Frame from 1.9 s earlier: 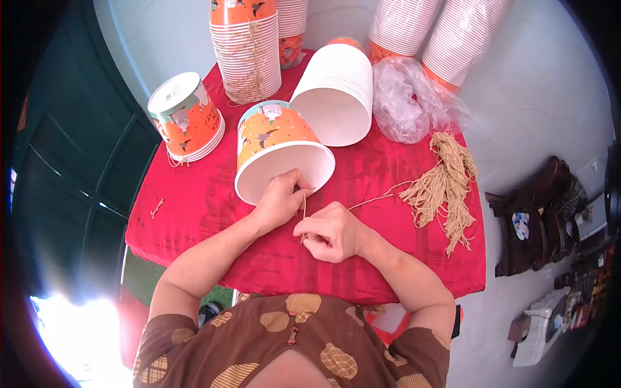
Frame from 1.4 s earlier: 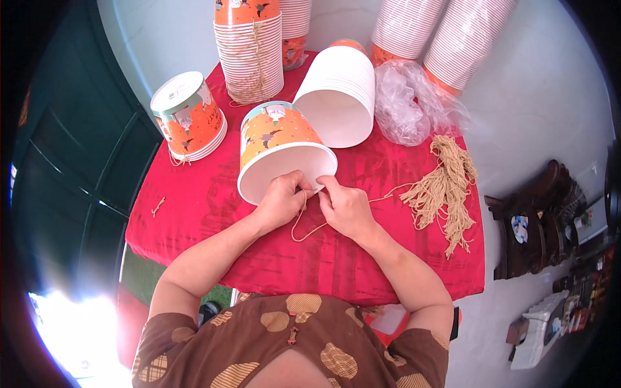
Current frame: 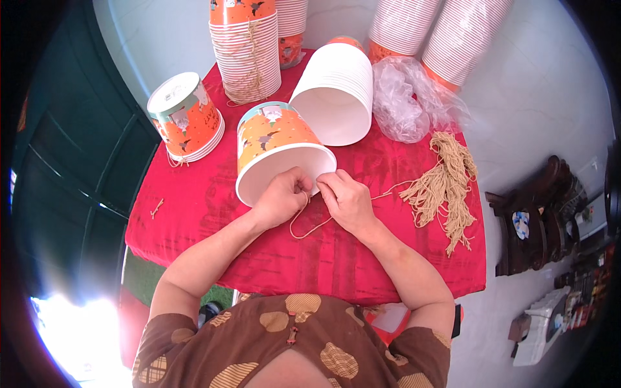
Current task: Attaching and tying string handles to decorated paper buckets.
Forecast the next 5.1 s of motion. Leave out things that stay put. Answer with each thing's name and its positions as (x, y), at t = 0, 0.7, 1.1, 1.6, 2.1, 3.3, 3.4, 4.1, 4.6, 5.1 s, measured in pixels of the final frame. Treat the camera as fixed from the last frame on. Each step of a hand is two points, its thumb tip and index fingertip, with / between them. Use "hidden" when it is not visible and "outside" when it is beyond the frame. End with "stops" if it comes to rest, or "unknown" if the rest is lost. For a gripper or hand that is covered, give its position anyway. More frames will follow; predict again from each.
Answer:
orange Halloween paper bucket: (283, 151) (290, 148) (288, 148) (287, 148) (284, 152) (280, 149) (280, 149) (274, 155) stops
right hand: (321, 186)/(324, 183) (323, 185)/(320, 175) (323, 185)/(319, 175) (319, 190)/(319, 184) (320, 197)/(323, 194) (324, 199)/(323, 195) (325, 199)/(323, 194) (323, 199)/(321, 196) (318, 197)/(319, 196) (323, 192)/(327, 194)

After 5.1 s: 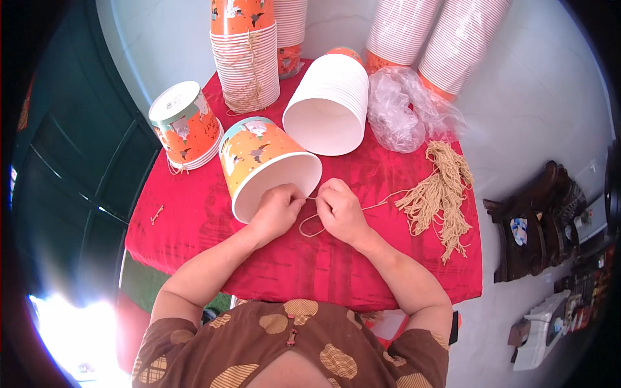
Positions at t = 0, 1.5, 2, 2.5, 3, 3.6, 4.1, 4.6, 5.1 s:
left hand: (301, 201)/(298, 200) (303, 188)/(300, 200) (299, 195)/(300, 202) (292, 203)/(292, 198) (296, 205)/(293, 203) (294, 204)/(292, 203) (295, 203)/(291, 203) (295, 207)/(292, 207) (291, 205)/(288, 206)
right hand: (319, 201)/(323, 203) (308, 203)/(311, 199) (310, 204)/(310, 201) (310, 202)/(312, 200) (309, 201)/(312, 198) (305, 205)/(308, 204) (306, 204)/(307, 203) (307, 202)/(306, 201) (308, 207)/(309, 205)

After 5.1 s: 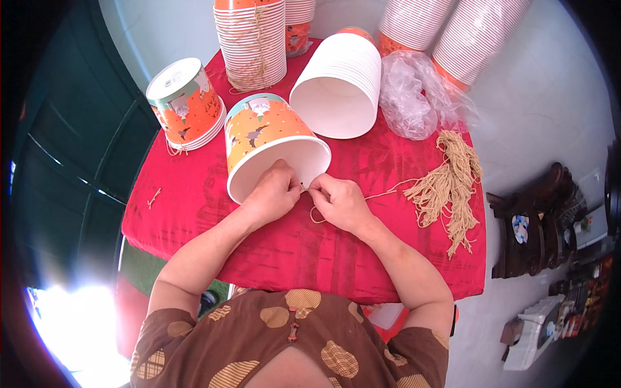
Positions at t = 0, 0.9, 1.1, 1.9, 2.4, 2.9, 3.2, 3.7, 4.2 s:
orange Halloween paper bucket: (274, 145) (270, 147) (270, 147) (267, 149) (268, 161) (262, 177) (266, 162) (249, 139) (285, 125)
piece of tan twine: (315, 222) (315, 222) (315, 223) (315, 222) (326, 221) (314, 202) (328, 224) (262, 198) (274, 194)
left hand: (296, 189)/(293, 190) (291, 188)/(287, 186) (291, 187)/(287, 182) (291, 173)/(283, 171) (291, 254)/(273, 252) (237, 210)/(214, 212) (225, 192)/(228, 210) (240, 192)/(265, 193) (272, 175)/(295, 191)
right hand: (314, 192)/(315, 190) (323, 200)/(317, 197) (323, 202)/(318, 200) (309, 189)/(317, 198) (323, 174)/(338, 183) (313, 198)/(327, 204) (329, 223)/(334, 217) (304, 258)/(304, 247) (342, 226)/(341, 221)

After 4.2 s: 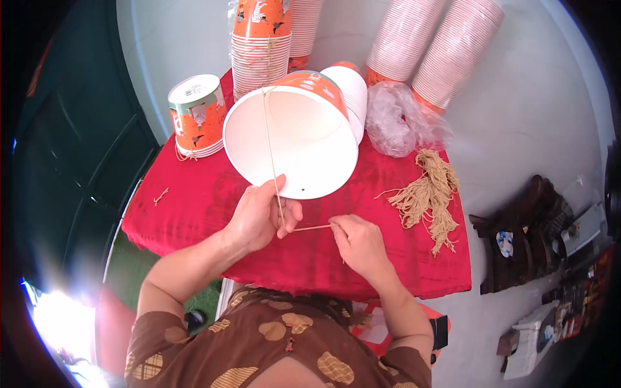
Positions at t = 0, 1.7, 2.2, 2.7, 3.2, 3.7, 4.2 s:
orange Halloween paper bucket: (291, 135) (283, 135) (283, 134) (285, 137) (294, 147) (298, 149) (301, 150)
left hand: (278, 175)/(296, 191) (283, 166)/(304, 190) (279, 165)/(299, 196) (282, 168)/(302, 201) (289, 180)/(319, 213) (289, 182)/(308, 223) (289, 183)/(305, 227)
right hand: (335, 224)/(334, 222) (336, 186)/(331, 181) (340, 185)/(336, 180) (335, 186)/(330, 185) (341, 187)/(341, 187) (327, 200)/(334, 200) (323, 200)/(332, 202)

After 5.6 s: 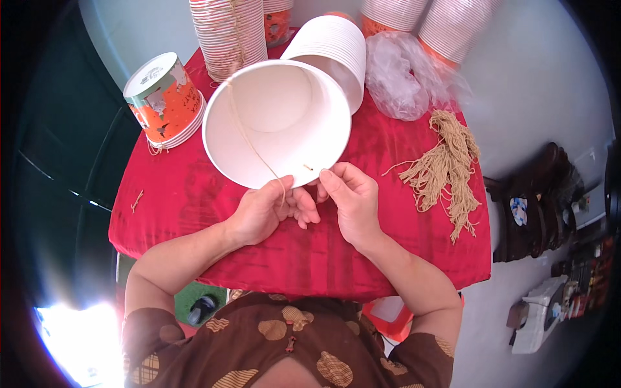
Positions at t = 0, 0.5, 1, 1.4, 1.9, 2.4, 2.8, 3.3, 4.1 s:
orange Halloween paper bucket: (277, 124) (290, 124) (295, 125) (275, 133) (258, 142) (253, 149) (255, 148) (262, 145) (266, 147)
left hand: (283, 173)/(312, 195) (305, 202)/(316, 216) (312, 235)/(321, 231) (303, 209)/(305, 194) (279, 188)/(283, 180) (282, 190)/(281, 190) (287, 193)/(279, 192) (287, 194)/(282, 198) (296, 192)/(295, 197)
right hand: (324, 173)/(320, 178) (333, 165)/(334, 173) (334, 163)/(337, 173) (318, 174)/(323, 183) (305, 182)/(308, 189) (301, 186)/(301, 189) (309, 196)/(320, 200) (314, 193)/(309, 177) (312, 205)/(301, 190)

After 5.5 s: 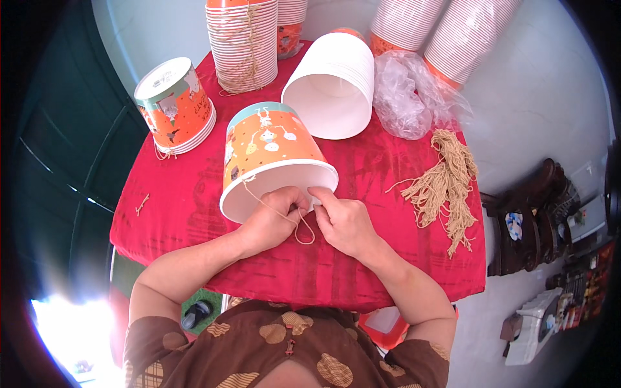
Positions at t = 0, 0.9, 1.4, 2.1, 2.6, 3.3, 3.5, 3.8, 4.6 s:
right hand: (317, 207)/(316, 195) (311, 211)/(316, 208) (316, 205)/(317, 201) (315, 199)/(312, 191) (315, 199)/(311, 190) (314, 209)/(312, 200) (314, 211)/(314, 205) (313, 216)/(317, 213) (319, 215)/(321, 213)

